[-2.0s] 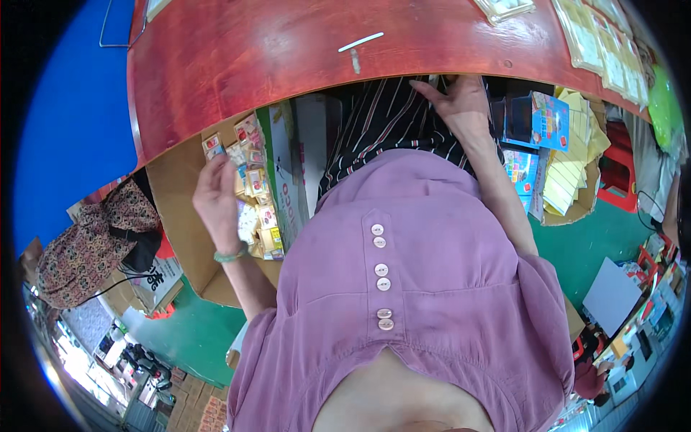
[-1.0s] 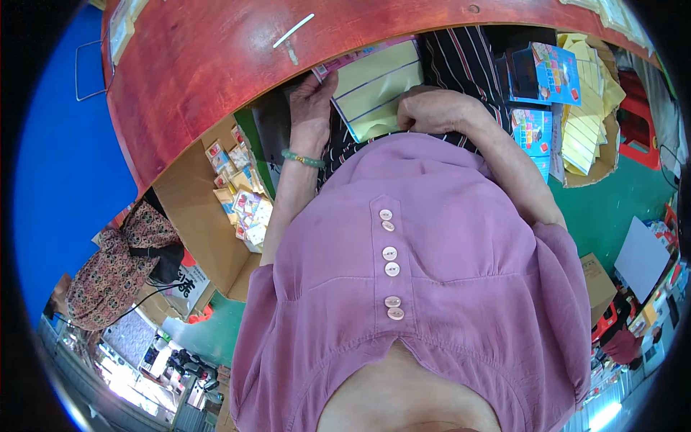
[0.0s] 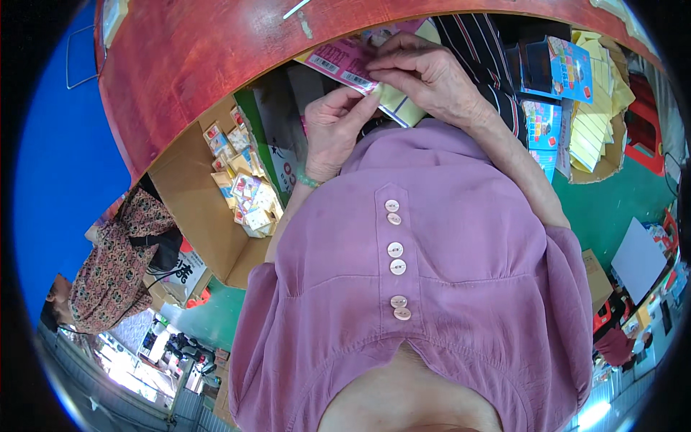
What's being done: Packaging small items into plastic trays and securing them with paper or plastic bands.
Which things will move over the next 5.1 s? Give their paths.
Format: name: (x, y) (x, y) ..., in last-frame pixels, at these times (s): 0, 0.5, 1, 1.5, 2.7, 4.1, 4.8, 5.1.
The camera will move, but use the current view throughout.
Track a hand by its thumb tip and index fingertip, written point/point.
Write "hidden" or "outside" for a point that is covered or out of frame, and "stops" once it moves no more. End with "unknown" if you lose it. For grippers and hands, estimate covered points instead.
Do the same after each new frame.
pink label strip: (373, 56) (381, 50) (383, 51) (390, 52) (390, 55) (543, 58) (361, 94) (352, 178)
pink label strip: (335, 56) (348, 58) (347, 48) (356, 46) (358, 49) (344, 60) (344, 66) (344, 66)
left hand: (371, 97)/(376, 91) (350, 96)/(361, 91) (365, 98)/(376, 97) (379, 101)/(385, 103) (379, 104)/(385, 105) (356, 109)/(345, 124) (360, 130)/(373, 141) (340, 208)/(353, 209)
right hand: (382, 78)/(371, 65) (381, 93)/(372, 79) (393, 97)/(384, 89) (398, 100)/(392, 93) (393, 96)/(388, 93) (567, 80)/(559, 75) (396, 162)/(398, 142) (460, 57)/(442, 32)

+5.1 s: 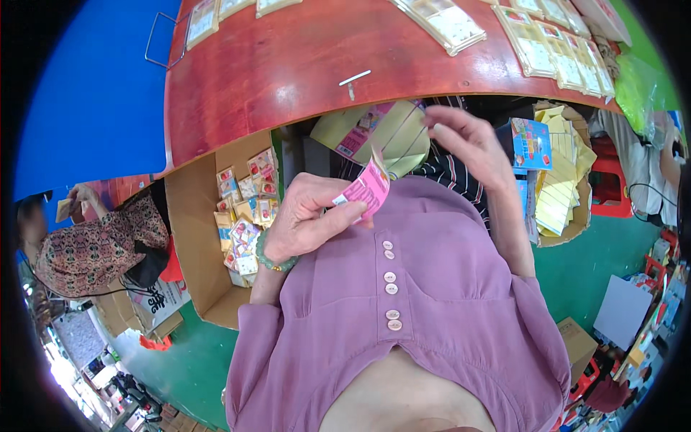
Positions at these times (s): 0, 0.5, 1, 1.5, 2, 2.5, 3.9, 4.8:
pink label strip: (369, 188) (378, 204) (405, 166) (428, 61) (393, 35) (392, 38) (381, 41) (383, 42)
left hand: (360, 205)/(365, 213) (363, 231)/(374, 232) (376, 202)/(382, 205) (378, 93)/(385, 104) (352, 41)/(360, 48) (364, 57)/(366, 71) (361, 63)/(349, 84) (367, 66)/(353, 82)
right hand: (437, 129)/(427, 115) (429, 144)/(413, 140) (452, 134)/(438, 133) (481, 35)/(476, 37) (436, 13)/(432, 16) (427, 13)/(425, 17) (398, 24)/(411, 22) (412, 21)/outside

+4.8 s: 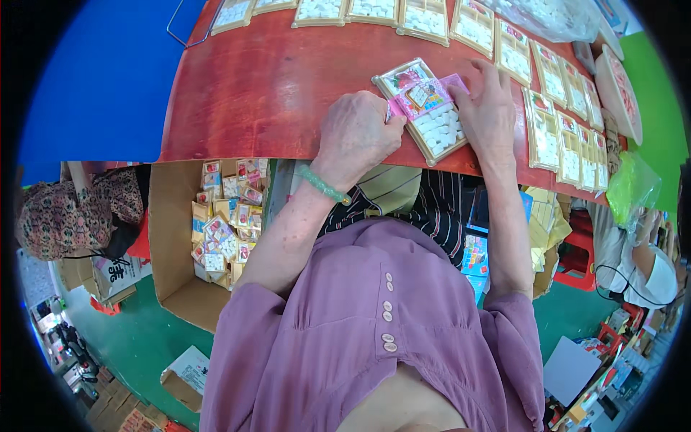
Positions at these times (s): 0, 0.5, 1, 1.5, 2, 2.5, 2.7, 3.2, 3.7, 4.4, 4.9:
pink label strip: (423, 97) (435, 104) (438, 105) (426, 101) (424, 100) (432, 95) (429, 106) (427, 104) (423, 100) (414, 100) (416, 106)
beige plastic tray of white candies: (424, 110) (424, 110) (424, 110) (424, 110) (424, 110) (432, 97) (426, 106) (430, 100) (425, 100) (413, 100) (416, 102)
left hand: (399, 119)/(378, 130) (408, 123)/(395, 126) (419, 123)/(403, 123) (401, 118)/(387, 125) (401, 123)/(385, 128) (403, 120)/(397, 134) (388, 127)/(392, 136) (398, 129)/(398, 114) (400, 119)/(401, 108) (386, 120)/(386, 105) (388, 128)/(392, 116)
right hand: (460, 82)/(476, 60) (452, 96)/(460, 92) (450, 102)/(472, 115) (442, 103)/(470, 118) (430, 98)/(450, 118) (449, 102)/(445, 99) (446, 109)/(442, 105) (447, 116)/(448, 105) (439, 113)/(442, 112) (431, 116)/(434, 109) (445, 117)/(496, 89)

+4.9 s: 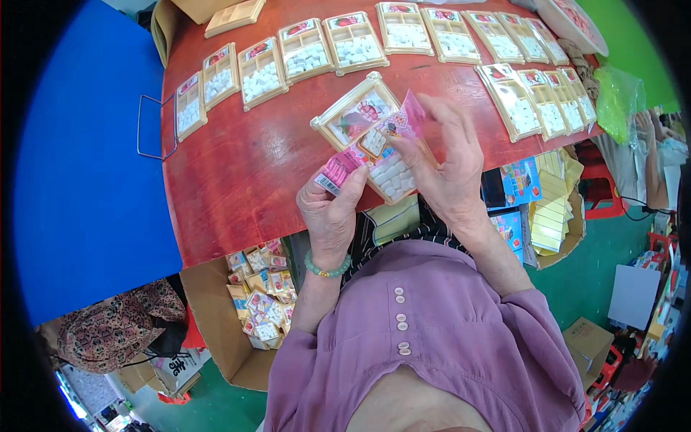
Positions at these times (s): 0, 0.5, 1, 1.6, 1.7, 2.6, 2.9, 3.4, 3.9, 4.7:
pink label strip: (374, 143) (380, 146) (415, 175) (416, 243) (415, 240) (416, 253) (412, 234) (393, 215) (439, 239) (406, 249)
beige plastic tray of white candies: (373, 138) (381, 140) (417, 162) (439, 226) (444, 224) (444, 229) (444, 220) (432, 190) (450, 253) (443, 228)
left hand: (359, 171)/(357, 160) (365, 171)/(366, 162) (396, 196)/(392, 183) (417, 261)/(417, 236) (419, 262)/(413, 233) (435, 230)/(420, 198) (404, 209)/(398, 190) (408, 218)/(396, 195) (417, 254)/(422, 230) (432, 247)/(433, 234)
right hand: (404, 138)/(434, 92) (410, 138)/(400, 126) (434, 174)/(417, 149) (445, 240)/(430, 222) (447, 231)/(442, 232) (472, 215)/(452, 214) (472, 211)/(447, 200) (452, 212)/(439, 188) (447, 253)/(443, 231) (445, 229)/(444, 201)

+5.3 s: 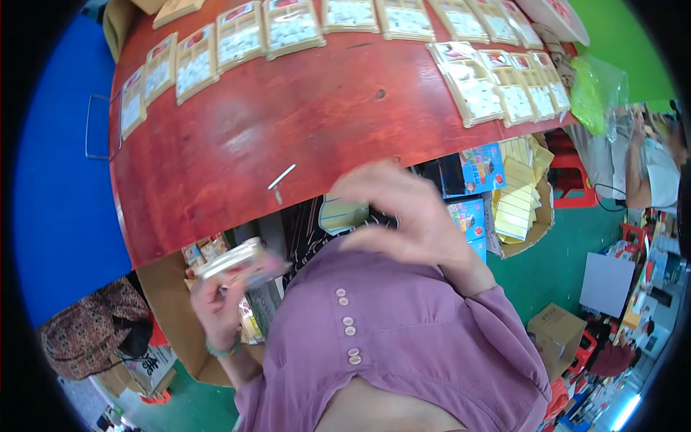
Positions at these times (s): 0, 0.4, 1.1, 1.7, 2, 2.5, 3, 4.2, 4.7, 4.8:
yellow sticker backing sheet: (343, 214) (343, 214) (343, 214) (335, 206) (310, 219) (309, 212) stops
pink label strip: (259, 270) (200, 310) (218, 285) (218, 285) hidden hidden hidden hidden hidden hidden
pink label strip: hidden hidden hidden hidden (282, 212) (293, 208) (293, 211) (296, 213) (301, 211) (301, 211)
beige plastic tray of white candies: (240, 267) (200, 310) (218, 285) (218, 285) (218, 285) hidden hidden hidden hidden hidden
beige plastic tray of white candies: (466, 82) (466, 80) (333, 118) (355, 160) stops
left hand: (242, 277)/(237, 275) (193, 313)/(193, 310) (268, 248)/(265, 240) (333, 215)/(330, 208) (338, 239)/(337, 225) (288, 221)/(293, 215) (300, 231)/(302, 224) (298, 234)/(305, 232) (304, 241)/(308, 237) (304, 242)/(309, 237)
right hand: (356, 231)/(354, 190) (446, 109)/(473, 80) (343, 169)/(343, 127) (384, 212)/(384, 201) (335, 238)/(339, 192) (341, 239)/(341, 202) (315, 222)/(310, 213) (310, 235)/(304, 229) (316, 238)/(309, 233) (316, 239)/(310, 234)

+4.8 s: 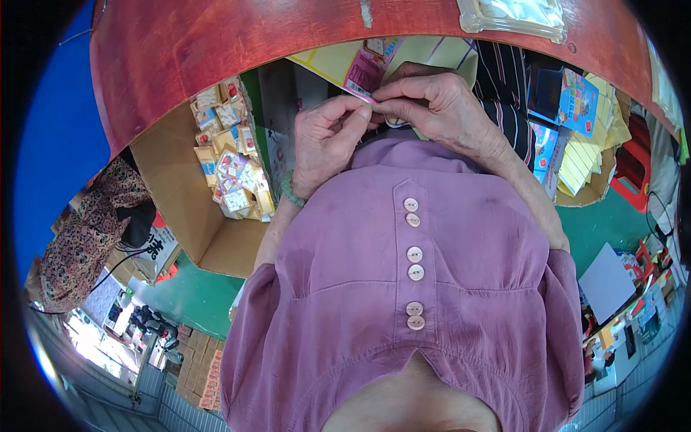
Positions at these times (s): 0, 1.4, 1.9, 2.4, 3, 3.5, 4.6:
yellow sticker backing sheet: (389, 65) (374, 67) (371, 68) (373, 69) (378, 69) (381, 73) (378, 67)
left hand: (365, 109)/(374, 104) (354, 99)/(373, 100) (363, 108)/(378, 107) (367, 111)/(378, 115) (372, 117)/(377, 120) (372, 123)/(376, 125) (367, 122)/(375, 122)

